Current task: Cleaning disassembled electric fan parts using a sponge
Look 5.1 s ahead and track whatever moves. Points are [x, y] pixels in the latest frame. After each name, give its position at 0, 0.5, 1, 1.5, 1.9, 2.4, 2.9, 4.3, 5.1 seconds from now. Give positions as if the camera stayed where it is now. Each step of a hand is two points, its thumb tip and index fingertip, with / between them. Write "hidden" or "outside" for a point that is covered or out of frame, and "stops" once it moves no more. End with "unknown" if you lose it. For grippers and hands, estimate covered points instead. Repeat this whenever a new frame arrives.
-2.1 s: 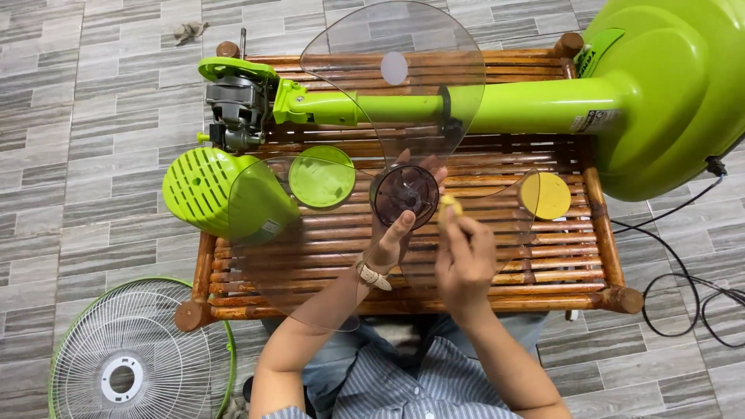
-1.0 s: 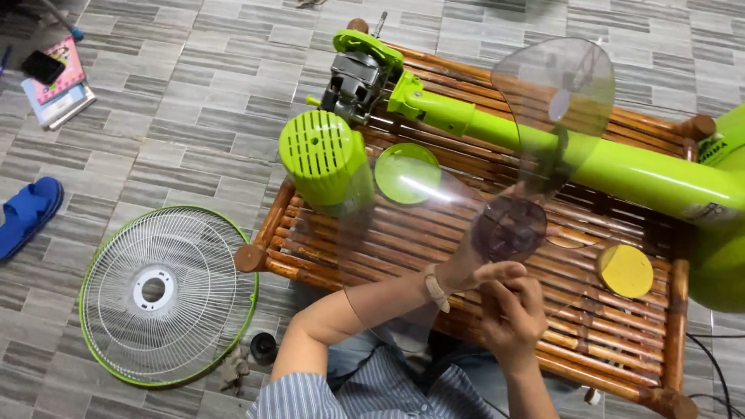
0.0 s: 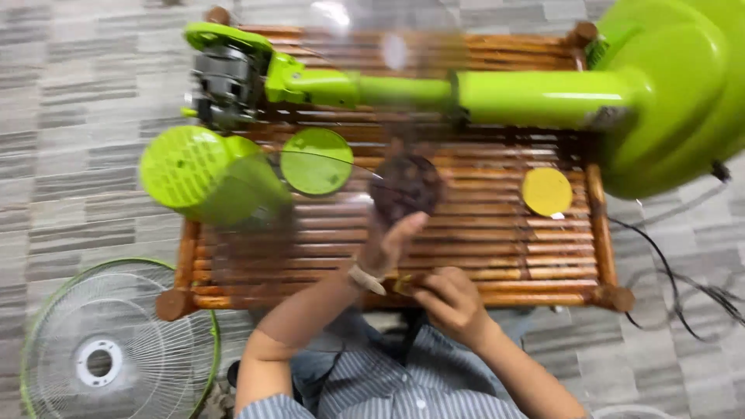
translucent three-blade fan propeller: [406, 190] [399, 184] [394, 188] [400, 179] [391, 175] [381, 165] [397, 178] [398, 125] [402, 167]
dirty round yellow sponge: [405, 284] [527, 246] [469, 209] [525, 223] [472, 232] [468, 306] [526, 228] [437, 383] [540, 279]
left hand: [425, 221]/[406, 152] [420, 213]/[388, 133] [415, 216]/[383, 138] [418, 207]/[394, 130] [408, 200]/[380, 134] [393, 195]/[379, 131] [404, 207]/[396, 143] [448, 190]/[320, 55] [430, 192]/[383, 118]
right hand: [420, 299]/[415, 290] [527, 247]/[530, 248] [476, 223]/[472, 208] [539, 228]/[537, 224] [483, 236]/[476, 235] [473, 311]/[478, 308] [530, 232]/[525, 229] [450, 386]/[440, 376] [556, 293]/[552, 275]

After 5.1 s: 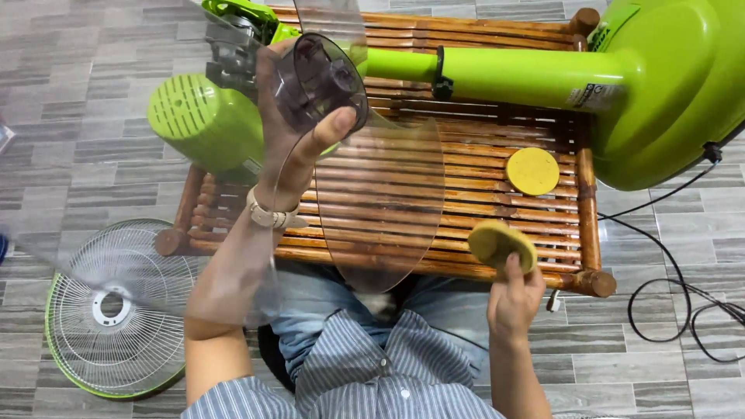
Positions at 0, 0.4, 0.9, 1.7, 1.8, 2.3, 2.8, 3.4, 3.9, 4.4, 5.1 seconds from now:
translucent three-blade fan propeller: [320, 88] [339, 110] [303, 140] [348, 136] [322, 118] [363, 156] [307, 129] [369, 146] [385, 166] [388, 145] [396, 152]
dirty round yellow sponge: [502, 247] [405, 231] [384, 254] [394, 249] [406, 266] [431, 215] [496, 269] [597, 254] [577, 217] [553, 228] [596, 232]
left hand: [349, 117]/[299, 40] [369, 144]/[327, 66] [298, 200]/[293, 203] [357, 176]/[330, 100] [335, 154]/[307, 82] [360, 185]/[367, 114] [308, 162]/[295, 92] [358, 170]/[377, 103] [376, 193]/[400, 133] [379, 170]/[405, 119] [389, 181]/[412, 113]
right hand: [515, 259]/[514, 244] [405, 251]/[408, 221] [401, 259]/[389, 245] [419, 257]/[401, 234] [433, 266]/[418, 252] [459, 222]/[445, 209] [518, 260]/[509, 256] [613, 266]/[605, 246] [586, 227]/[586, 221] [562, 237]/[577, 221] [611, 238]/[614, 226]

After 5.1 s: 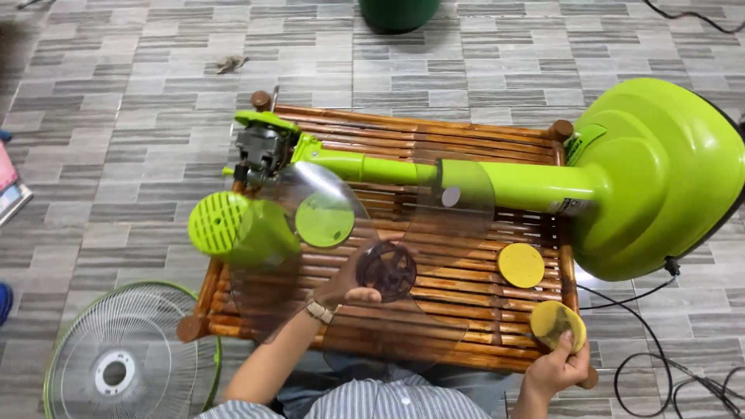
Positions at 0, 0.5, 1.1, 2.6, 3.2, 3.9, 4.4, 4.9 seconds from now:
translucent three-blade fan propeller: [387, 271] [382, 215] [335, 168] [319, 151] [320, 160] [309, 163] [265, 131] [311, 203]
dirty round yellow sponge: [558, 326] [589, 339] [453, 167] [399, 177] [365, 221] [417, 232] [566, 139] [486, 151]
left hand: [380, 300]/[400, 236] [375, 258]/[392, 161] [344, 200]/[341, 118] [317, 167]/[321, 103] [318, 179]/[333, 115] [304, 189]/[312, 115] [268, 161]/[262, 94] [325, 222]/[278, 184]
right hand: [570, 333]/[573, 322] [588, 354]/[607, 341] [458, 195]/[459, 176] [415, 186]/[403, 164] [363, 221]/[372, 204] [425, 238]/[433, 228] [588, 134]/[592, 145] [496, 143]/[507, 134]

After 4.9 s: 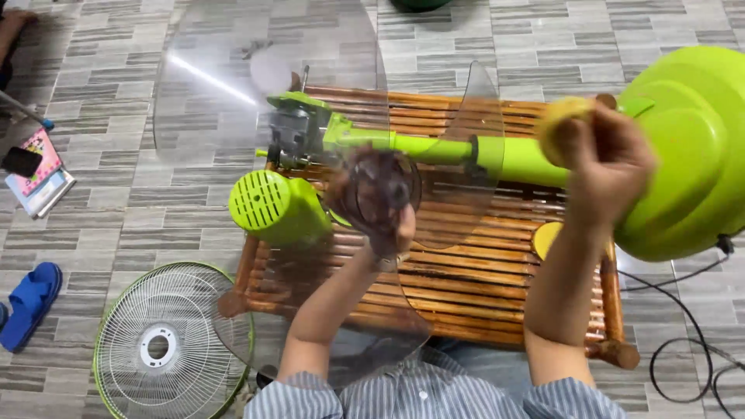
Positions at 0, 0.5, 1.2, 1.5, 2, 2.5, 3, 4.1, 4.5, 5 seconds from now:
translucent three-blade fan propeller: [382, 192] [376, 229] [394, 209] [393, 220] [356, 219] [348, 215] [363, 219] [438, 211] [444, 239] [469, 235]
dirty round yellow sponge: [566, 130] [482, 169] [451, 226] [450, 248] [556, 234] [442, 266] [539, 220] [472, 286] [477, 287] [508, 283]
left hand: [396, 212]/[348, 174] [407, 246]/[381, 228] [391, 232]/[376, 179] [402, 243]/[369, 181] [359, 241]/[336, 192] [360, 245]/[365, 243] [352, 246]/[317, 189] [440, 196]/[460, 189] [445, 233]/[446, 202] [410, 261]/[441, 233]
right hand: [578, 120]/[593, 111] [491, 164]/[487, 164] [447, 232]/[454, 207] [463, 246]/[462, 230] [564, 237]/[565, 225] [452, 262]/[459, 249] [543, 215]/[547, 210] [493, 284]/[453, 269] [451, 296]/[454, 280] [483, 285]/[486, 274]

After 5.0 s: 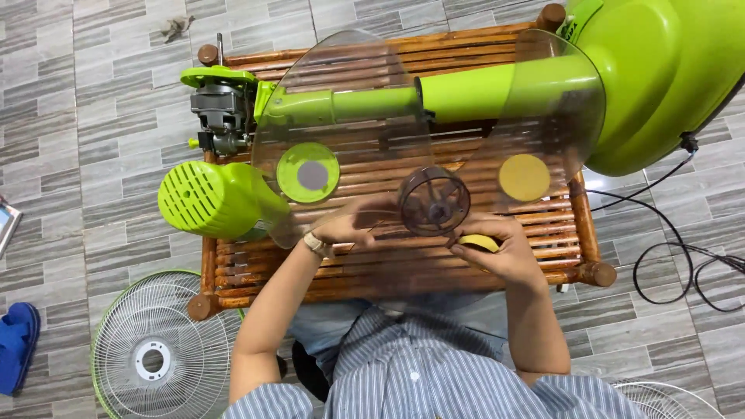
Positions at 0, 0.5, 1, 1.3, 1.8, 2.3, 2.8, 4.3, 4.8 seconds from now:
translucent three-blade fan propeller: [433, 201] [426, 213] [380, 160] [378, 174] [349, 172] [355, 171] [365, 179] [323, 201] [351, 224]
dirty round yellow sponge: [478, 243] [490, 234] [583, 164] [558, 143] [380, 226] [526, 187] [417, 178] [563, 207] [395, 250]
left hand: [377, 241]/[405, 204] [423, 260]/[445, 220] [407, 190]/[419, 146] [409, 193]/[406, 146] [366, 189]/[378, 142] [365, 194]/[362, 132] [374, 219]/[356, 138] [341, 218]/[296, 164] [389, 245]/[383, 198]
right hand: [454, 251]/[455, 239] [468, 243]/[462, 232] [605, 159]/[603, 132] [564, 133]/[588, 130] [377, 232]/[374, 199] [541, 189]/[542, 175] [398, 186]/[401, 170] [567, 226]/[577, 203] [388, 301]/[380, 253]

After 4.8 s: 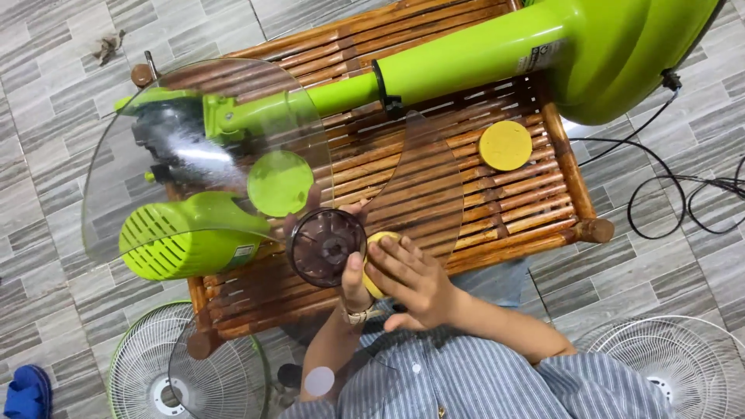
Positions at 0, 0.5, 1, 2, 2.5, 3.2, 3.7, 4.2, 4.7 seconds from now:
translucent three-blade fan propeller: [327, 247] [345, 251] [317, 253] [297, 211] [320, 232] [304, 274] [271, 406] outside outside
dirty round yellow sponge: [380, 263] [404, 254] [509, 167] [502, 175] [481, 214] [532, 173] [506, 277] [418, 255] [396, 258]
left hand: [372, 261]/[356, 212] [383, 263]/[345, 213] [346, 267]/[279, 212] [308, 227]/[328, 189] [341, 252]/[341, 207] [328, 298]/[316, 250] outside/[261, 351] outside outside
right hand: [381, 318]/[365, 269] [402, 268]/[405, 258] [531, 165]/[533, 162] [538, 165]/[502, 147] [475, 224]/[473, 180] [543, 151]/[519, 154] [481, 291]/[484, 259] [381, 280]/[355, 266] [363, 279]/[356, 271]

